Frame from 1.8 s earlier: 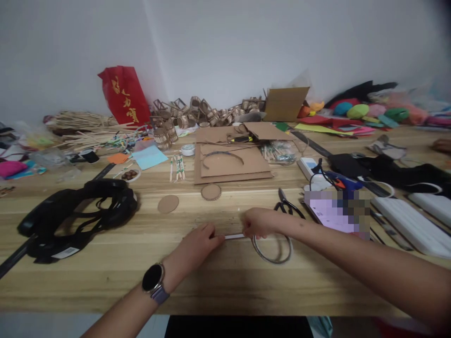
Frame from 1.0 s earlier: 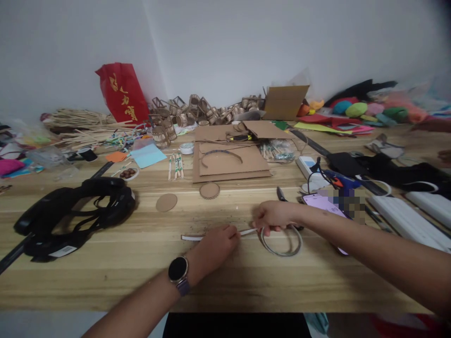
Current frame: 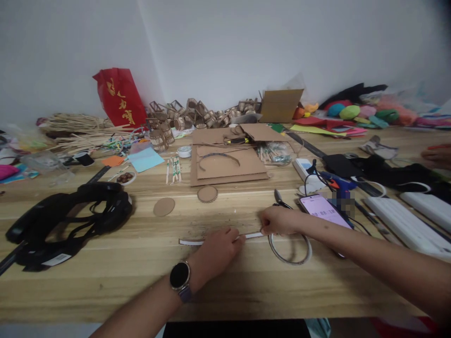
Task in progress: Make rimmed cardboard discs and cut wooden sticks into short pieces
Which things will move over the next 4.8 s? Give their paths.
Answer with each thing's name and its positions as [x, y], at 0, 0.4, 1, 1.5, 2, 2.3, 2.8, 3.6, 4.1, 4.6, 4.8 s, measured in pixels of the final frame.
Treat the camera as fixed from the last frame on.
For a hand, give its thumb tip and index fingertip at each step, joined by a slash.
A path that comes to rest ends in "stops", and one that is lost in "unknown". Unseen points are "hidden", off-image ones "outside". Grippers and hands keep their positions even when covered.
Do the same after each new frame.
plain brown cardboard disc: [164, 207] [170, 201] [180, 192] [236, 230] [236, 231] [236, 233] [236, 233] [232, 234] [230, 235] [233, 235] [234, 234]
coiled cardboard strip: [290, 247] [290, 245] [290, 245] [290, 247] [290, 247] [291, 248] [293, 239] [243, 227] stops
left hand: [236, 246]/[243, 241] [182, 205]/[181, 208] [181, 194]/[177, 184] [229, 233]/[232, 234] [228, 234]/[232, 236] [230, 234]/[235, 238] [229, 235]/[233, 240] [226, 236]/[236, 231] [196, 236]/[197, 234] [228, 223]/[232, 212] [228, 220]/[231, 209]
right hand: [265, 234]/[269, 235] [266, 230]/[268, 231] [266, 232]/[267, 233] [267, 233]/[266, 233] [266, 232]/[265, 232] [266, 233]/[265, 232] [267, 233]/[270, 236] [237, 230]/[241, 232] [237, 230]/[239, 232] [239, 228]/[239, 231] [240, 226]/[241, 230]

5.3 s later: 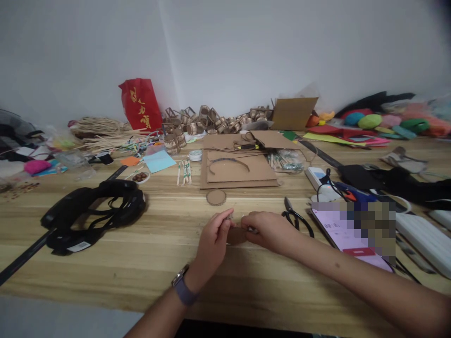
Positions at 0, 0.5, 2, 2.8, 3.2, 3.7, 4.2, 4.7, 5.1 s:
plain brown cardboard disc: [236, 236] [237, 235] [222, 228] [228, 231] [235, 239] [237, 238] [234, 235] [231, 232] [231, 236]
coiled cardboard strip: [249, 229] [247, 228] [271, 242] [269, 237] [269, 237] [265, 239] [244, 230] [257, 238] [247, 232]
left hand: [227, 220]/[232, 211] [230, 224]/[237, 217] [212, 221]/[215, 224] [215, 231]/[216, 230] [225, 242]/[227, 239] [228, 240]/[231, 238] [230, 239]/[234, 237] [214, 224]/[218, 228] [220, 222]/[226, 225]
right hand: [248, 233]/[247, 235] [246, 231]/[243, 233] [255, 231]/[256, 236] [257, 228]/[258, 231] [258, 227]/[260, 231] [250, 230]/[252, 233] [244, 232]/[237, 236] [243, 227]/[247, 235] [244, 230]/[245, 236]

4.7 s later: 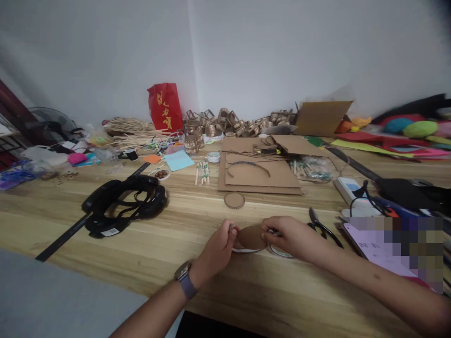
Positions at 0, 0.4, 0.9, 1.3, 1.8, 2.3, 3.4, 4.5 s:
coiled cardboard strip: [280, 248] [269, 240] [264, 236] [266, 238] [261, 237] [263, 236] [260, 232] [289, 248]
left hand: [234, 227]/[237, 232] [242, 225]/[246, 230] [251, 225]/[252, 226] [242, 221]/[248, 222] [249, 229]/[253, 228] [241, 221]/[246, 221] [259, 230]/[255, 230] [249, 235]/[248, 238]
right hand: [265, 234]/[268, 242] [265, 237]/[266, 244] [264, 237]/[262, 240] [265, 237]/[264, 242] [263, 238]/[261, 241] [262, 236]/[262, 241] [261, 235]/[259, 239] [272, 236]/[262, 230]

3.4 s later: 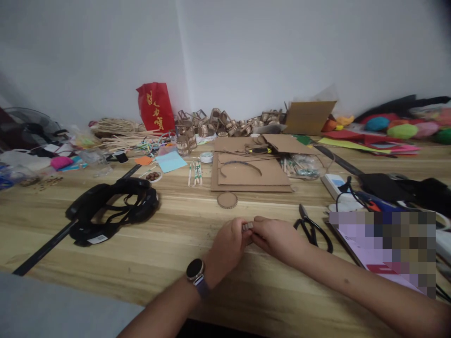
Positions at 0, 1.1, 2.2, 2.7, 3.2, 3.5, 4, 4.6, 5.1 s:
plain brown cardboard disc: [247, 237] [249, 238] [224, 216] stops
coiled cardboard strip: [252, 230] [280, 245] [266, 217] [261, 220] [258, 214] [258, 221] [263, 225] [260, 219] [262, 218]
black-handled scissors: [311, 228] [311, 228] [311, 228] [311, 228] [311, 228] [311, 228] [303, 226] [284, 244] [270, 236]
left hand: [251, 229]/[248, 229] [241, 234]/[241, 237] [251, 215]/[255, 221] [252, 229]/[257, 231] [242, 215]/[244, 223] [245, 217]/[245, 219] [247, 217]/[248, 219] [241, 212]/[243, 215] [247, 216]/[249, 219]
right hand: [253, 233]/[252, 237] [263, 234]/[254, 228] [269, 218]/[261, 214] [259, 219]/[261, 221] [258, 224]/[260, 233] [264, 231]/[267, 234] [304, 233]/[309, 232] [284, 250]/[267, 252] [261, 227]/[251, 238]

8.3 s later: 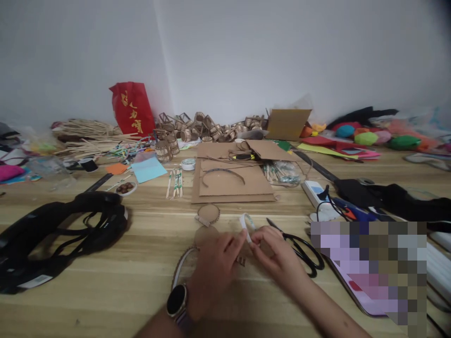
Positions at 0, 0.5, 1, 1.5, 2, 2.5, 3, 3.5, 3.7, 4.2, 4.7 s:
coiled cardboard strip: [247, 229] [281, 213] [280, 217] stops
short white-backed cardboard strip: [187, 253] [184, 260] [232, 244] [221, 218] [219, 213] [224, 206] [240, 202] [251, 218] [252, 217] [227, 202] [200, 201]
black-handled scissors: [296, 246] [296, 246] [296, 246] [296, 246] [296, 252] [251, 246] [237, 250] [243, 257] [244, 256] [228, 246] [253, 263]
left hand: [230, 254]/[244, 232] [227, 250]/[232, 245] [232, 246]/[236, 247] [240, 248]/[243, 232] [234, 241]/[233, 235] [242, 243]/[244, 250] [232, 238]/[235, 255] [242, 248]/[244, 258] [242, 249]/[245, 256] [229, 238]/[236, 244] [226, 236]/[225, 217]
right hand: [252, 242]/[254, 250] [277, 220]/[278, 219] [253, 243]/[257, 253] [252, 239]/[254, 248] [302, 254]/[301, 255] [260, 256]/[264, 263] [244, 255]/[253, 271] [248, 257]/[261, 272] [246, 254]/[258, 267] [240, 255]/[228, 233] [243, 260]/[244, 249]

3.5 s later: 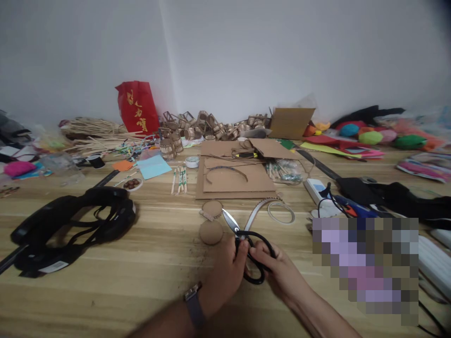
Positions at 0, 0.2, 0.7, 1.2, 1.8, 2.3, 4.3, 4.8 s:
short white-backed cardboard strip: [254, 212] [254, 211] [231, 197] [205, 196] [205, 194] [210, 194] [213, 198] [209, 194]
black-handled scissors: [247, 245] [247, 245] [233, 235] [257, 251] [255, 253] [256, 255] hidden [253, 256]
left hand: [245, 240]/[247, 249] [246, 240]/[248, 248] [233, 230]/[239, 236] [230, 228]/[229, 211] [232, 229]/[230, 211] [233, 230]/[230, 210] [235, 232]/[232, 211] [228, 224]/[222, 208]
right hand: [252, 247]/[263, 262] [249, 245]/[260, 258] [243, 247]/[232, 226] [246, 251]/[247, 242] [244, 253]/[241, 253] [249, 252]/[239, 258] unknown

